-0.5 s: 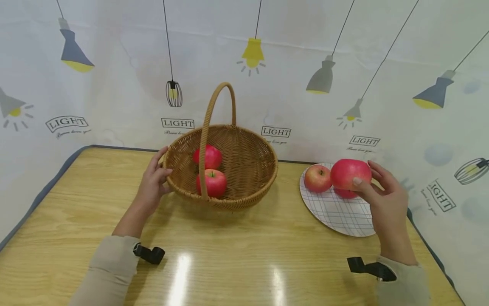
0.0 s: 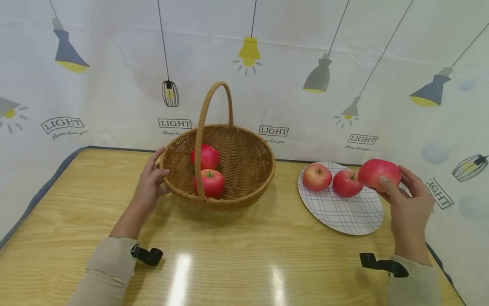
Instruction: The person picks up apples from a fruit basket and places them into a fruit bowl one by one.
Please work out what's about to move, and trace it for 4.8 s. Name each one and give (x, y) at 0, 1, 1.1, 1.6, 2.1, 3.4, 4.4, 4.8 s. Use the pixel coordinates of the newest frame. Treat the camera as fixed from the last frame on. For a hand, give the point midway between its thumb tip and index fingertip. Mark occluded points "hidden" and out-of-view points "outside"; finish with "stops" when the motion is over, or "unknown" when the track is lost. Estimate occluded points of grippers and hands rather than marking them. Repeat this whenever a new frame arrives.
large red apple: (379, 175) (382, 193) (380, 193) (375, 196) (376, 199) (372, 202) stops
right hand: (383, 169) (383, 187) (382, 187) (376, 189) (374, 194) (384, 180) (272, 145) (232, 151)

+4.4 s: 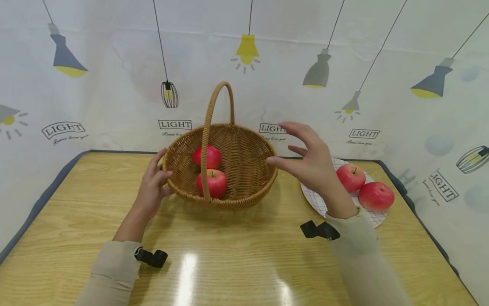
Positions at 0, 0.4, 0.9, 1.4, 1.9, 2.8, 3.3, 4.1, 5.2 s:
red apple with green stem: (212, 184) (212, 184) (212, 184) (212, 183) (212, 184) (213, 185) (236, 164) (306, 169) (353, 184)
right hand: (273, 144) (233, 150) (212, 160) (211, 173) (210, 181) (211, 184) (233, 162) (305, 165) (348, 178)

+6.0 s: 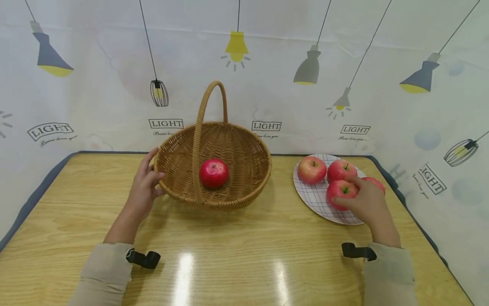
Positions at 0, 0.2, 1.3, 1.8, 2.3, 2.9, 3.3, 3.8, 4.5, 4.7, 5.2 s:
right hand: (335, 186) (334, 186) (337, 186) (319, 166) (269, 159) (220, 157) (209, 163) stops

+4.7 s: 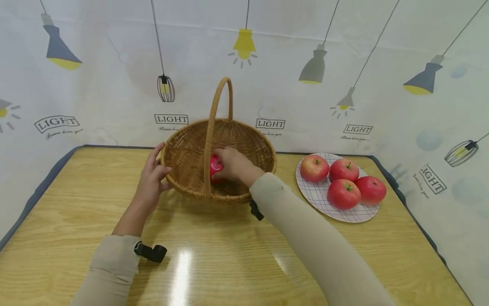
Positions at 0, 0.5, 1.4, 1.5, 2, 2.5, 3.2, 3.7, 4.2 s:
dark red apple: (219, 167) (219, 165) (251, 145) (256, 146) (300, 161) (326, 162) (319, 176) (315, 184) (314, 186)
right hand: (214, 166) (214, 162) (250, 143) (256, 144) (304, 158) (327, 158) (315, 172) (310, 179) (308, 182)

